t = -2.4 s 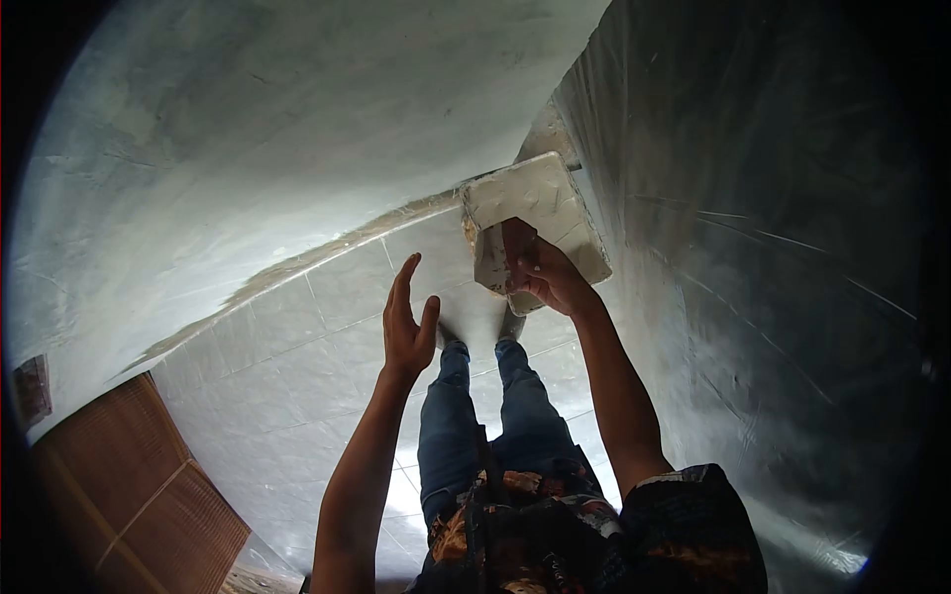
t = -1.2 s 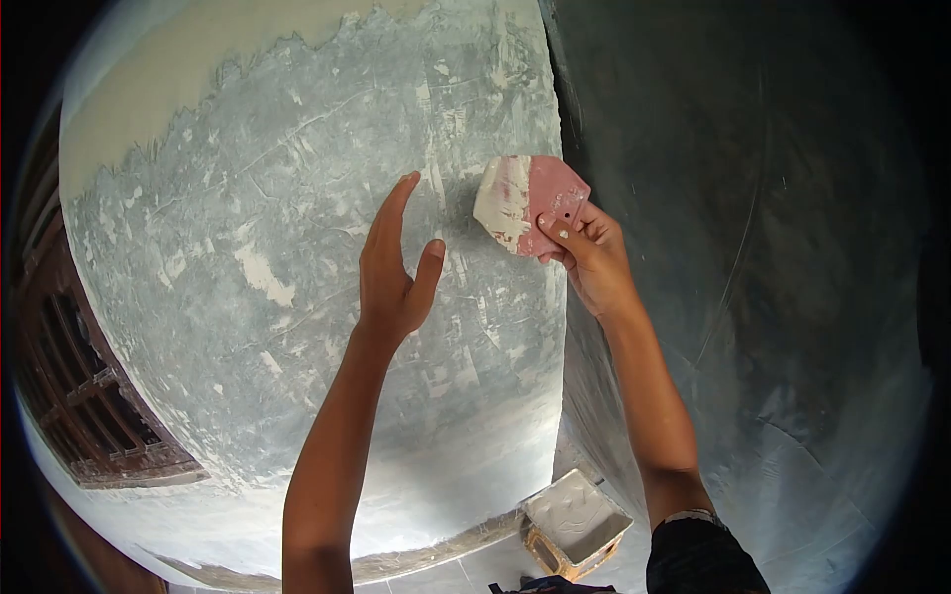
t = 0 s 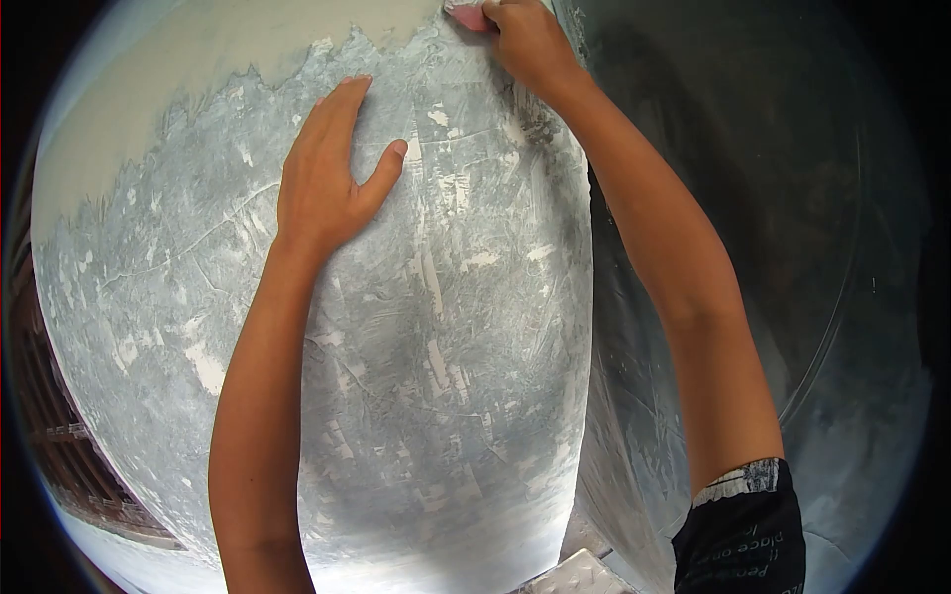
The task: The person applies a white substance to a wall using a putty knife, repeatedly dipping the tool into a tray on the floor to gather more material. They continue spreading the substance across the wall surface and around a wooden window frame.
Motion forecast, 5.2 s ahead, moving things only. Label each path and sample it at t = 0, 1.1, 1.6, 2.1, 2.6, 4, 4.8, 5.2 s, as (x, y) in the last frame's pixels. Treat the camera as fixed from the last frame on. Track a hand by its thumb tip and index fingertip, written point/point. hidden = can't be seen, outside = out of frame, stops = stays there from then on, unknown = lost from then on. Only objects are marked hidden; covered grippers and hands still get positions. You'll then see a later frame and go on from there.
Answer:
pink plastic putty scraper: (471, 13) (426, 52) (438, 33) (450, 12) (468, 12) hidden (467, 16) (445, 38)
right hand: (495, 26)/(485, 12) (459, 68)/(458, 57) (470, 55)/(463, 44) (467, 41)/(459, 34) (467, 17)/(473, 18) (500, 18)/(507, 24) (475, 29)/(481, 28) (472, 70)/(466, 60)

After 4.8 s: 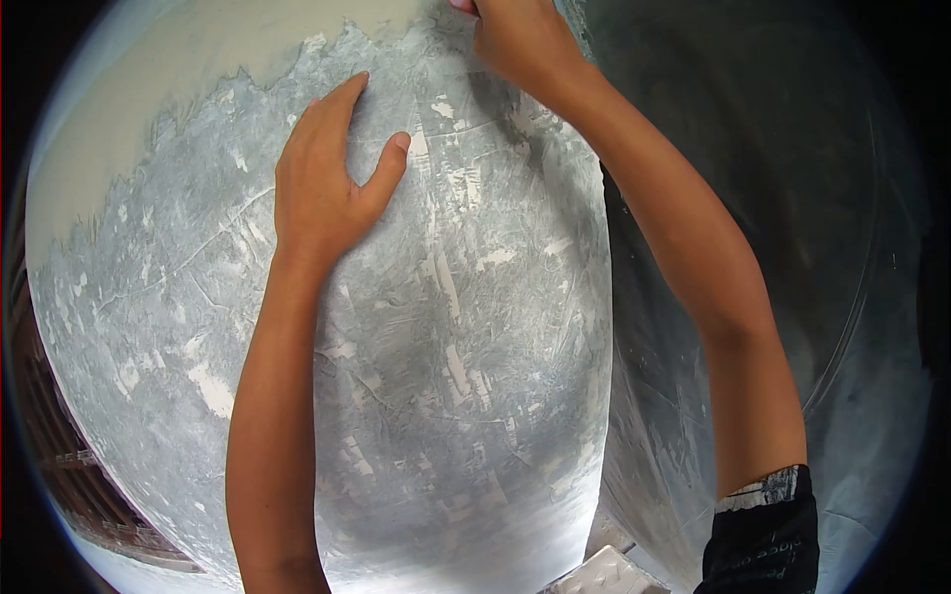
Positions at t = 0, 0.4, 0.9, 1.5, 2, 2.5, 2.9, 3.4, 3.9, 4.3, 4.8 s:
pink plastic putty scraper: (465, 4) (445, 26) outside (460, 9) (467, 14) (471, 18) outside (441, 18) (399, 82) (427, 52) (427, 105)
left hand: (395, 138)/(367, 79) (396, 138)/(369, 79) (395, 139)/(366, 75) (395, 138)/(356, 69) (399, 141)/(360, 75) (395, 141)/(364, 72) (396, 140)/(365, 72) (392, 140)/(361, 71) (391, 137)/(350, 69) unknown
right hand: (475, 17)/(481, 17) (477, 57)/(469, 48) (467, 25)/(461, 19) (478, 29)/(479, 29) (486, 37)/(486, 32) (486, 41)/(483, 38) (477, 13)/(487, 17) (463, 48)/(449, 38) (444, 94)/(431, 84) (452, 81)/(451, 69) (471, 120)/(460, 107)

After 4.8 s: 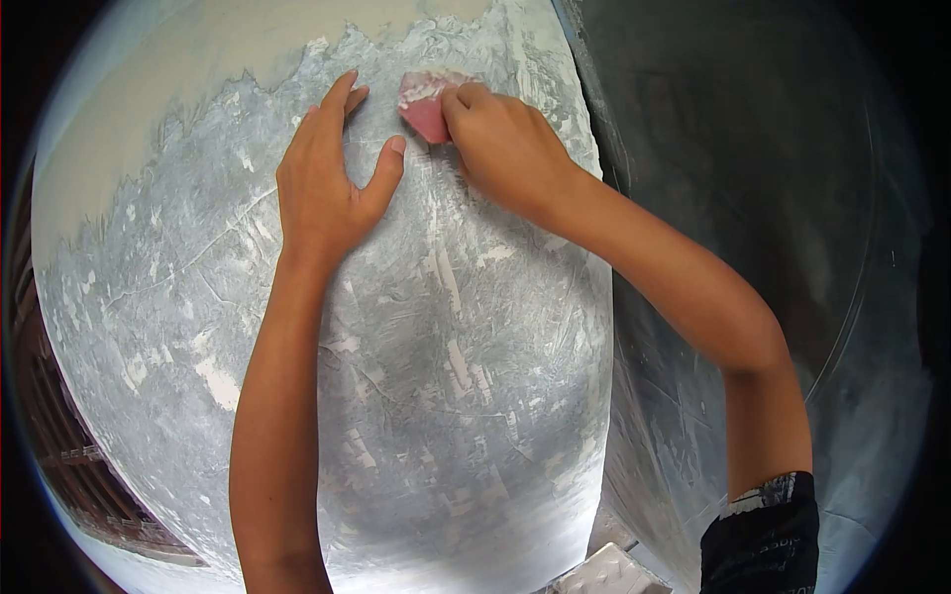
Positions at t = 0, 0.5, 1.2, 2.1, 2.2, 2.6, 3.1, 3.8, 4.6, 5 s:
pink plastic putty scraper: (428, 105) (423, 78) (470, 4) (456, 5) (420, 50) (423, 29) (445, 52) (489, 186) (548, 427) (577, 537)
right hand: (471, 120)/(459, 108) (468, 87)/(456, 79) (481, 15)/(479, 16) (465, 21)/(457, 15) (447, 67)/(422, 60) (443, 56)/(429, 45) (480, 72)/(467, 59) (463, 12)/(459, 9) (560, 433)/(545, 444) (583, 540)/(575, 535)

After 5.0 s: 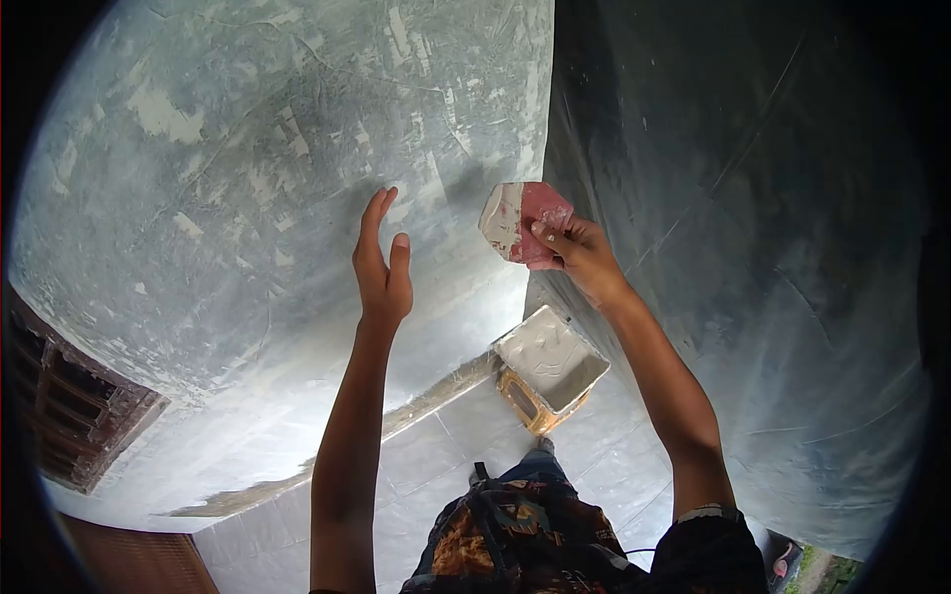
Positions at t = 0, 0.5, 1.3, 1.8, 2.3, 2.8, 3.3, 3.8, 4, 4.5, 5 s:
pink plastic putty scraper: (526, 224) (547, 300) (517, 349) (505, 345) (513, 351) (533, 348) (522, 368) (523, 362) (521, 353) (534, 371) (540, 378)
left hand: (401, 230)/(383, 188) (485, 290)/(476, 275) (497, 356)/(488, 351) unknown
right hand: (533, 225)/(523, 226) (551, 301)/(549, 304) (521, 350)/(522, 350) (511, 347)/(509, 343) (518, 352)/(516, 348) (537, 350)/(537, 349) (527, 372)/(527, 369) (525, 364)/(524, 361) (526, 357)/(527, 356) (538, 373)/(539, 371) (541, 374)/(540, 372)

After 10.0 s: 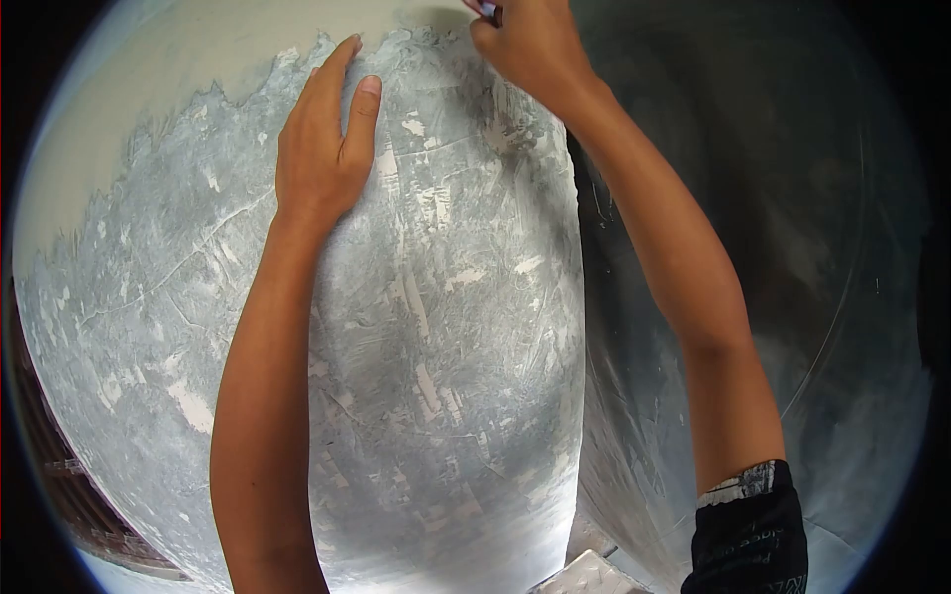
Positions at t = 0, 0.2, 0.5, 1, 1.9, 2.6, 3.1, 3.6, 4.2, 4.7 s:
pink plastic putty scraper: (481, 9) (478, 19) hidden hidden hidden (449, 75) (448, 96) (450, 83) (480, 8) outside
left hand: (365, 81)/(353, 44) (364, 81)/(354, 44) (378, 86)/(361, 47) stops
right hand: (477, 15)/(482, 17) (491, 43)/(496, 38) (493, 7)/(496, 6) outside (496, 6)/(506, 7) (489, 86)/(466, 76) (491, 108)/(466, 95) (486, 97)/(472, 84) (489, 24)/(486, 21) (499, 14)/(497, 11)

